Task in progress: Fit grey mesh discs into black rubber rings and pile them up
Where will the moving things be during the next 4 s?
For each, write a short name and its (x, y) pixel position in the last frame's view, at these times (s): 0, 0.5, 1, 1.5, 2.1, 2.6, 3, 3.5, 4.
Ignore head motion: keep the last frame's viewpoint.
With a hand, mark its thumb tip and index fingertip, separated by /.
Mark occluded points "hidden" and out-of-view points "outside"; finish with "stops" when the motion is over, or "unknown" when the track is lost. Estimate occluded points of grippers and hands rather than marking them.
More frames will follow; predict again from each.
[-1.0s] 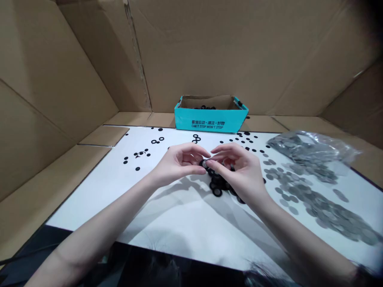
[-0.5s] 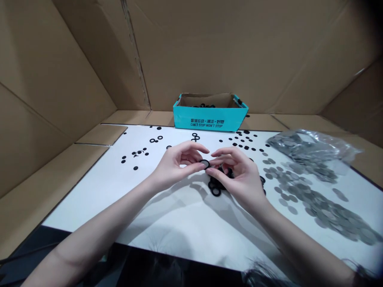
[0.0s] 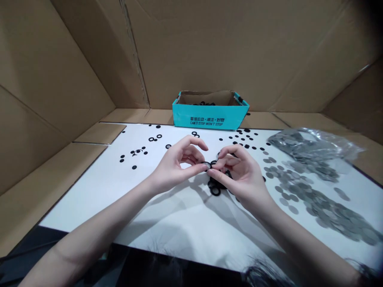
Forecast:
left hand: (210, 167)/(205, 152) (203, 173)/(205, 161) (207, 167)/(211, 155) (202, 171)/(207, 166) (205, 171)/(206, 162) (204, 169)/(205, 158) (204, 170)/(204, 163) (203, 172)/(205, 164) (198, 174)/(203, 171)
right hand: (208, 169)/(220, 159) (207, 172)/(220, 165) (208, 167)/(218, 160) (209, 170)/(221, 168) (211, 168)/(227, 169) (210, 166)/(218, 165) (208, 171)/(227, 169) (208, 170)/(220, 169) (209, 174)/(228, 173)

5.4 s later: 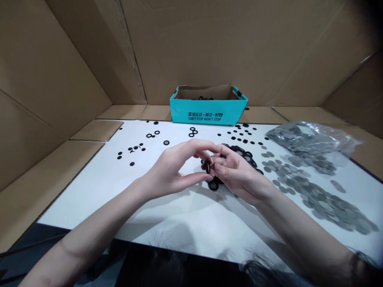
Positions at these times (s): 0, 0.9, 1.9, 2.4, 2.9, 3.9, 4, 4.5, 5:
black ring with mesh centre: (166, 143) (166, 143) (166, 142) (203, 161) stops
black rubber ring: (149, 136) (149, 136) (149, 136) (149, 136) (156, 136) (169, 136) (180, 141) (203, 160) (204, 160)
grey mesh disc: hidden hidden hidden hidden hidden (279, 142) (256, 143) (203, 158) (203, 159)
left hand: (213, 177)/(221, 156) (195, 173)/(217, 160) (164, 143)/(169, 136) (196, 156)/(201, 148) (152, 135)/(153, 129) (171, 137)/(171, 134) (182, 142)/(182, 136) (203, 165)/(202, 151) (204, 161)/(202, 148)
right hand: (210, 165)/(215, 157) (203, 177)/(209, 166) (239, 146)/(236, 147) (265, 147)/(261, 149) (283, 170)/(290, 168) (278, 147)/(276, 144) (256, 144)/(254, 142) (203, 156)/(205, 158) (206, 164)/(206, 156)

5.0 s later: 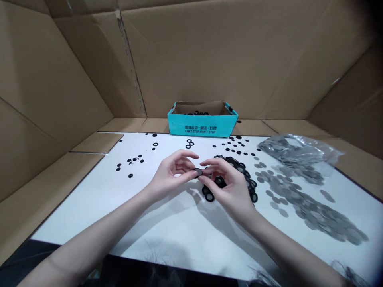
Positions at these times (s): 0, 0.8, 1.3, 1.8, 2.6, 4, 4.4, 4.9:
black rubber ring: (198, 172) (196, 180) stops
grey mesh disc: (198, 171) (197, 180) stops
left hand: (199, 173)/(197, 160) (196, 182)/(200, 171) (197, 179)/(205, 168) (195, 181)/(201, 172) (196, 181)/(199, 171) (199, 180)/(200, 172) (194, 180)/(201, 174) (195, 183)/(201, 178)
right hand: (201, 175)/(201, 168) (202, 180)/(211, 173) (202, 178)/(206, 171) (200, 179)/(209, 173) (202, 179)/(212, 175) (201, 178)/(214, 173) (201, 178)/(210, 173) (203, 178)/(215, 174)

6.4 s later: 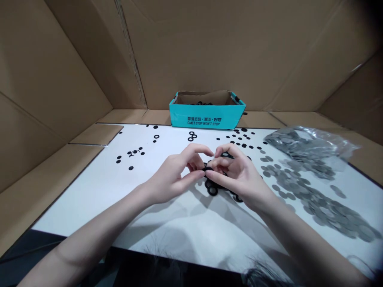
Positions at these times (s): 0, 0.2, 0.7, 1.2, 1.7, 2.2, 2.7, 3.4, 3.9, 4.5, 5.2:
black rubber ring: (206, 171) (207, 170) (205, 174) (206, 170) (206, 171) (205, 176) (234, 151) hidden hidden hidden hidden
grey mesh disc: (206, 171) (207, 170) (205, 174) (206, 170) (206, 171) (205, 176) (234, 151) hidden hidden hidden hidden
black rubber ring: (156, 136) (156, 136) (156, 136) (156, 136) (156, 136) (156, 136) hidden hidden (154, 140) (158, 140) (201, 164)
grey mesh disc: hidden hidden hidden hidden hidden hidden hidden hidden hidden (299, 163) (202, 162)
left hand: (204, 173)/(211, 159) (200, 173)/(213, 167) (198, 175)/(212, 166) (201, 174)/(209, 162) (199, 172)/(210, 163) (197, 176)/(216, 168) (169, 139)/(170, 128) (156, 141)/(161, 138) (152, 141)/(159, 137) (158, 140)/(161, 140) (202, 170)/(202, 153)
right hand: (203, 174)/(217, 159) (204, 175)/(219, 160) (203, 178)/(212, 166) (205, 171)/(218, 161) (205, 174)/(214, 165) (209, 177)/(210, 173) (235, 148)/(232, 149) (262, 146)/(256, 147) (288, 174)/(290, 173) (301, 164)/(306, 169) (200, 160)/(204, 150)

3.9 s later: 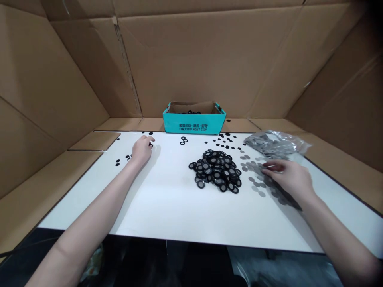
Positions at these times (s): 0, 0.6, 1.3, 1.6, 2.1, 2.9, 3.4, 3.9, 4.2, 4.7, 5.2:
black rubber ring: (150, 145) (154, 144) (188, 158) (191, 158) (191, 162) (189, 166) stops
grey mesh disc: hidden (269, 159) (190, 158) (193, 159) (193, 164) (191, 168) stops
left hand: (149, 145)/(155, 142) (154, 144)/(157, 144) (191, 165)/(191, 152) (191, 165)/(190, 154) (191, 164)/(195, 160) (190, 167)/(191, 161) (191, 167)/(191, 161) (188, 168)/(191, 165) stops
right hand: (263, 169)/(264, 168) (270, 160)/(273, 163) (189, 157)/(192, 149) (193, 156)/(197, 150) (193, 164)/(195, 156) (195, 170)/(199, 160) (196, 171)/(201, 162) (196, 171)/(202, 165) (195, 170)/(202, 163) (194, 170)/(201, 163) (194, 167)/(198, 163)

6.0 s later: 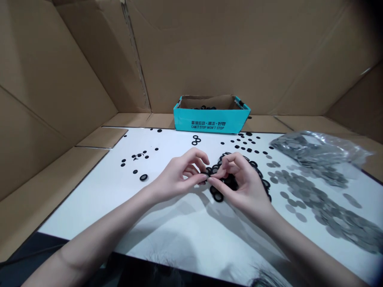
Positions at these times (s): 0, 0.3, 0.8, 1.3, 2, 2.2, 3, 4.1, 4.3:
left hand: (208, 176)/(206, 167) (209, 175)/(208, 167) (204, 180)/(207, 169) (206, 182)/(211, 177) (206, 179)/(216, 174) (205, 177)/(216, 171) (204, 177)/(215, 170) (220, 188)/(226, 168) (215, 184)/(228, 167)

